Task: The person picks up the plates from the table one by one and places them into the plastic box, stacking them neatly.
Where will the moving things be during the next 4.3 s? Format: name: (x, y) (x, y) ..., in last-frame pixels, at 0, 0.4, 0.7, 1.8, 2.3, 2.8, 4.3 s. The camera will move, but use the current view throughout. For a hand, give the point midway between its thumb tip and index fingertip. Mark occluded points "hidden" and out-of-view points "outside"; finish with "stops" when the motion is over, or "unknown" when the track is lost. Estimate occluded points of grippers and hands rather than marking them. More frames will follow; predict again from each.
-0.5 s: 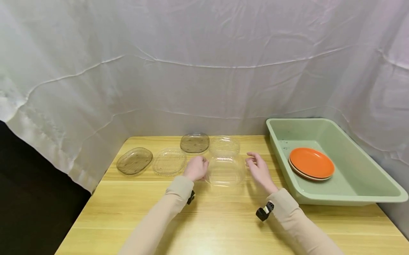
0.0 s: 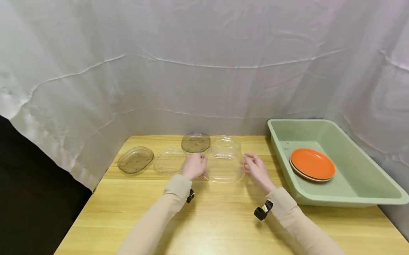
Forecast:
clear glass plate: (225, 168) (225, 167) (225, 167) (225, 166) (230, 163) (241, 157) (306, 138)
left hand: (209, 158) (209, 157) (209, 157) (211, 154) (209, 151) (215, 154) (285, 173)
right hand: (246, 155) (242, 156) (239, 157) (240, 162) (245, 161) (256, 154) (318, 139)

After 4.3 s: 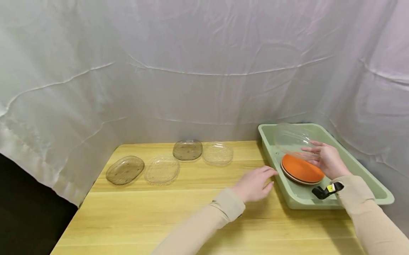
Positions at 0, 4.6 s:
clear glass plate: (296, 142) (306, 164)
right hand: (307, 143) (321, 143)

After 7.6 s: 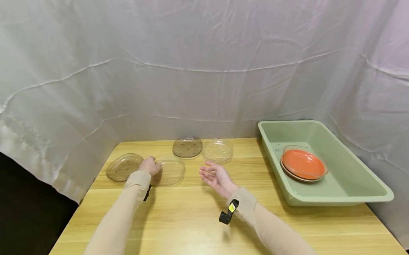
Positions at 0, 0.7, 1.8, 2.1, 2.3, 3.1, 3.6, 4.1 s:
clear glass plate: (168, 171) (173, 175) (199, 173) (205, 168) (209, 166) (217, 166) (220, 169) (220, 170)
left hand: (159, 163) (162, 171) (189, 163) (196, 161) (200, 159) (210, 157) stops
right hand: (208, 166) (209, 168) (227, 168) (229, 168) (231, 166) (236, 157) (232, 164) (233, 166)

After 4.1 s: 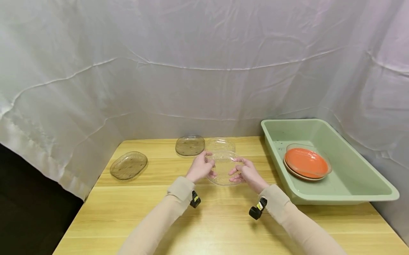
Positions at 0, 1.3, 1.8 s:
clear glass plate: (223, 169) (246, 149) (266, 140)
left hand: (215, 157) (218, 148) (237, 150)
right hand: (235, 164) (258, 147) (277, 139)

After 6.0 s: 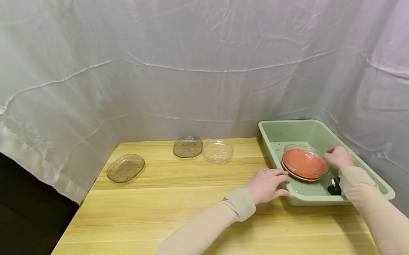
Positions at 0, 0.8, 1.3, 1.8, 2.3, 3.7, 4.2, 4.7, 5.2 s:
clear glass plate: (218, 151) (218, 151) (218, 151) (218, 151) (218, 151) (217, 162) (212, 171) (211, 172) (212, 176)
left hand: (293, 188) (293, 188) (269, 173) (226, 158) (217, 160) (211, 169) (202, 172) stops
right hand: (330, 154) (326, 155) (305, 137) (268, 133) (245, 151) (237, 165) stops

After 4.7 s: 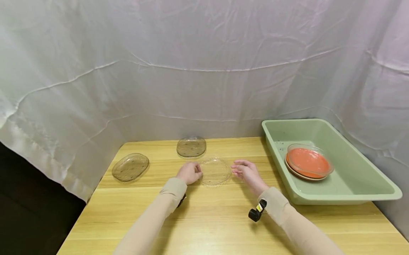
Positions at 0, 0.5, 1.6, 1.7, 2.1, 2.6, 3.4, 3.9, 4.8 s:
clear glass plate: (214, 171) (215, 175) (221, 170) (221, 169) (224, 169) (226, 166) (229, 162) (241, 154) (286, 135)
left hand: (202, 174) (202, 171) (208, 161) (209, 161) (210, 160) (213, 157) (210, 151) (213, 150) (253, 155)
right hand: (236, 164) (238, 164) (242, 159) (242, 158) (240, 157) (238, 162) (243, 159) (256, 153) (297, 134)

